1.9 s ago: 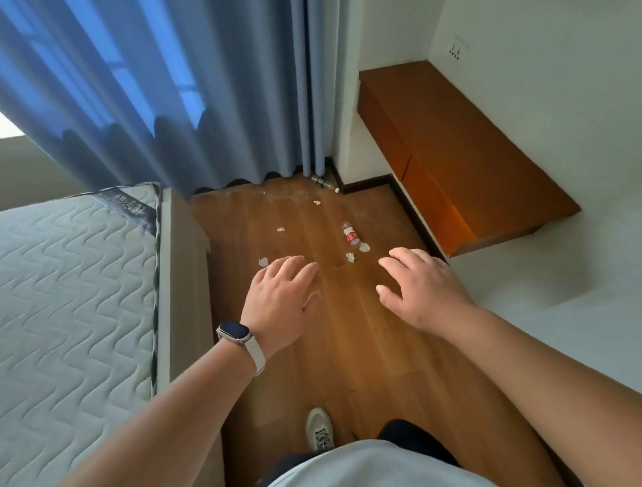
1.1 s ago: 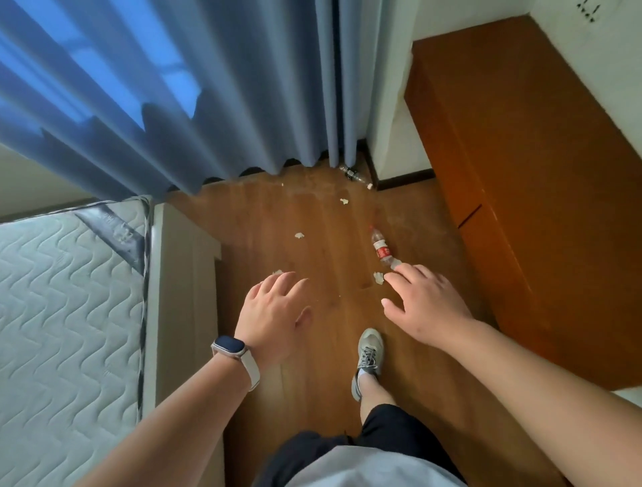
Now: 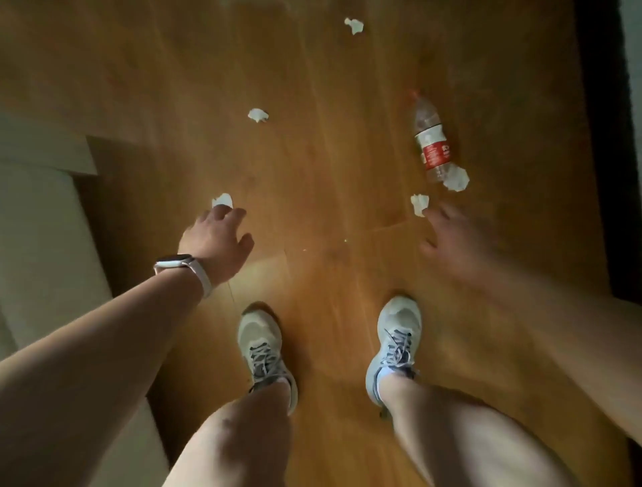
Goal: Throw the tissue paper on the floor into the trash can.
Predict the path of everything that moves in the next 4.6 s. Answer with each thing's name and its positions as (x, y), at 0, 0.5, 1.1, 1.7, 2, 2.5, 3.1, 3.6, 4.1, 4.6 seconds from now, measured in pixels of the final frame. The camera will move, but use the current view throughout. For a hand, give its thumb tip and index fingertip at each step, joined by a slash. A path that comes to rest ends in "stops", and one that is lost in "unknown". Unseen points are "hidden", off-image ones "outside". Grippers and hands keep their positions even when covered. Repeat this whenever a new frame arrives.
crumpled white tissue: (223, 202) (223, 203) (243, 212) (165, 199) hidden hidden hidden hidden hidden hidden
crumpled white tissue: (419, 204) (419, 204) (391, 208) (440, 209) hidden hidden hidden hidden hidden hidden
left hand: (251, 234)/(244, 210) (231, 215)/(219, 193) (241, 214)/(240, 213) (141, 215)/(166, 192) unknown
right hand: (422, 239)/(425, 214) (401, 205)/(405, 190) (385, 215)/(383, 206) (452, 241)/(433, 199) unknown

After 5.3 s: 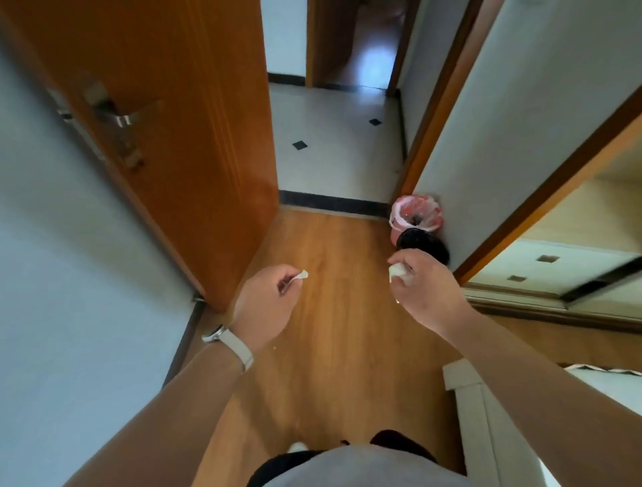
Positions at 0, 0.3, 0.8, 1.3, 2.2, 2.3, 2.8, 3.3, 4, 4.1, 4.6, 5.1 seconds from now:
crumpled white tissue: (299, 277) (364, 234) (441, 181) (452, 159) (435, 191) (431, 203) (413, 241) hidden hidden hidden hidden hidden
crumpled white tissue: (398, 272) (453, 249) (502, 203) (503, 186) (449, 209) (444, 217) (421, 252) hidden hidden hidden hidden hidden
left hand: (298, 278)/(303, 276) (363, 236)/(368, 238) (443, 181)/(443, 181) (452, 159)/(452, 160) (433, 189)/(433, 192) (429, 200)/(430, 203) (412, 240)/(415, 239) (416, 216)/(421, 215) (460, 161)/(468, 163) (470, 159)/(478, 164) (529, 207)/(544, 215) (603, 364)/(631, 383)
right hand: (389, 278)/(384, 259) (446, 251)/(444, 235) (499, 203)/(497, 194) (502, 187)/(499, 181) (449, 209)/(449, 207) (444, 217)/(444, 215) (420, 252)/(422, 251) (428, 229)/(433, 233) (471, 170)/(481, 179) (480, 170)/(492, 180) (540, 230)/(566, 246) (601, 417)/outside

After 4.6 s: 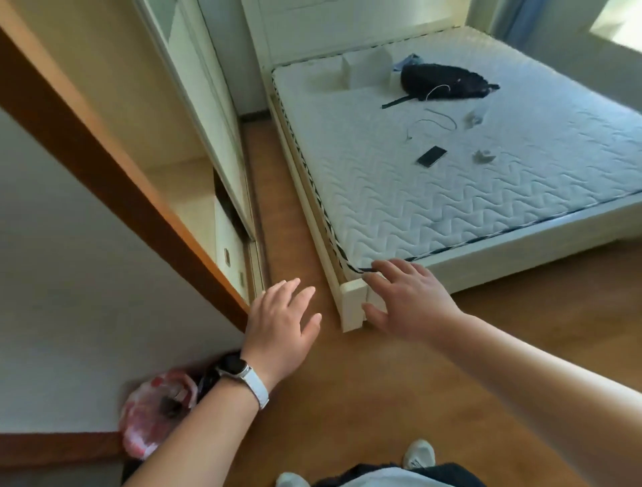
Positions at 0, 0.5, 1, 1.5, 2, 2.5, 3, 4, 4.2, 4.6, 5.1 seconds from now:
left hand: (315, 314)/(308, 293) (533, 265)/(514, 244) outside outside outside outside outside outside outside outside outside
right hand: (363, 305)/(364, 276) (595, 273)/(593, 246) outside outside outside outside outside outside outside outside outside

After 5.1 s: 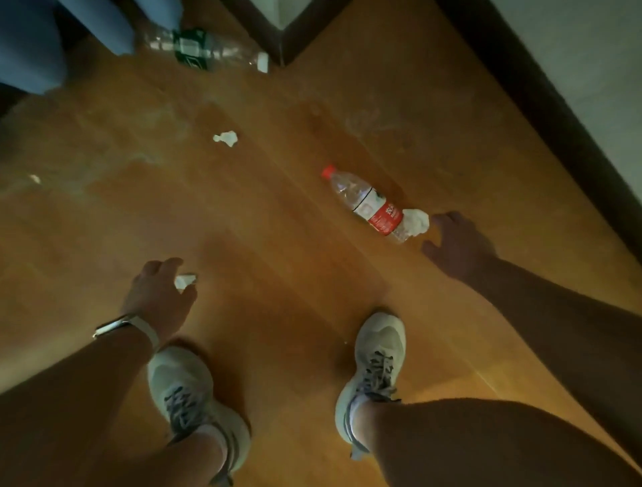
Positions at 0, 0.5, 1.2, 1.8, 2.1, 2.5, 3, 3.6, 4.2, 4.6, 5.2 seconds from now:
small crumpled white tissue: (185, 281) (203, 275) (213, 235) (234, 143) (236, 155) (230, 174) hidden hidden hidden hidden hidden
larger crumpled white tissue: (414, 222) (415, 224) (415, 194) (403, 184) (373, 178) (349, 192) hidden hidden hidden hidden hidden
small crumpled white tissue: (226, 139) (226, 139) (226, 139) (233, 132) (239, 150) (237, 170) hidden hidden hidden hidden hidden
left hand: (193, 289)/(180, 264) (191, 267)/(192, 257) (213, 238)/(209, 233) (231, 142)/(229, 135) (232, 156)/(237, 152) (229, 172)/(231, 153) unknown
right hand: (424, 244)/(431, 220) (415, 231)/(417, 211) (416, 195)/(421, 199) (407, 186)/(409, 185) (378, 177)/(375, 174) (359, 193)/(351, 192) unknown

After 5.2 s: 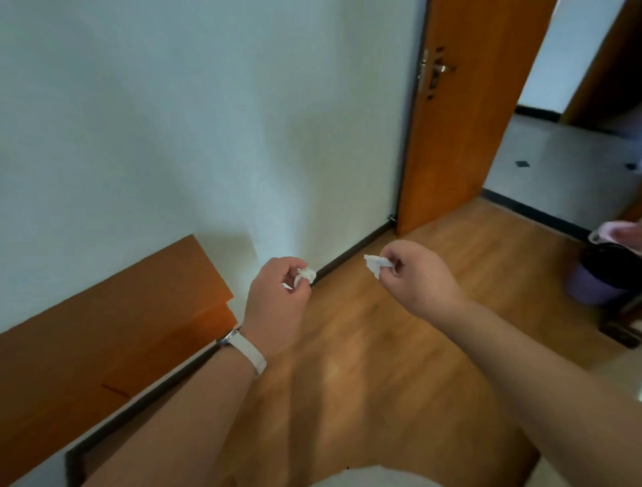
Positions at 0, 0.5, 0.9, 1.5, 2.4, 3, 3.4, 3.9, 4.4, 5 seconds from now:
small crumpled white tissue: (304, 276) (413, 227) (400, 181) (413, 155) (561, 126) (594, 115) (625, 119) outside outside (617, 245)
larger crumpled white tissue: (376, 264) (483, 243) (455, 189) (461, 170) (607, 154) (640, 133) outside outside outside (639, 253)
small crumpled white tissue: (308, 274) (418, 225) (402, 178) (415, 153) (565, 124) (598, 112) (629, 116) outside outside (620, 244)
left hand: (306, 277)/(308, 267) (415, 228)/(419, 219) (402, 182)/(404, 175) (415, 157)/(417, 149) (560, 129)/(568, 122) (592, 118)/(600, 111) (623, 120)/(631, 116) outside outside (619, 242)/(620, 246)
right hand: (380, 266)/(383, 268) (487, 246)/(485, 246) (455, 191)/(457, 189) (462, 171)/(463, 168) (610, 153)/(615, 150) outside outside outside outside (641, 255)/(640, 255)

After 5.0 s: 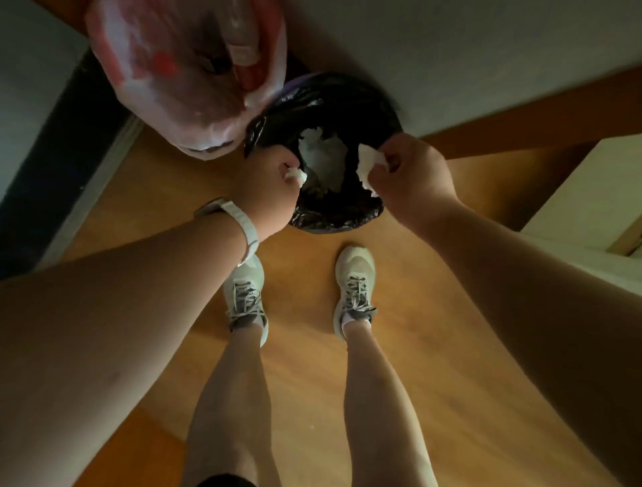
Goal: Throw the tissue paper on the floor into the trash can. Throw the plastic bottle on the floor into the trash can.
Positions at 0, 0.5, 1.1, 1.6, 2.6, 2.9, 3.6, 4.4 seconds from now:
left hand: (289, 171)/(296, 167) (295, 172)/(297, 151) (154, 111)/outside unknown
right hand: (383, 167)/(378, 164) (371, 189)/(375, 162) unknown

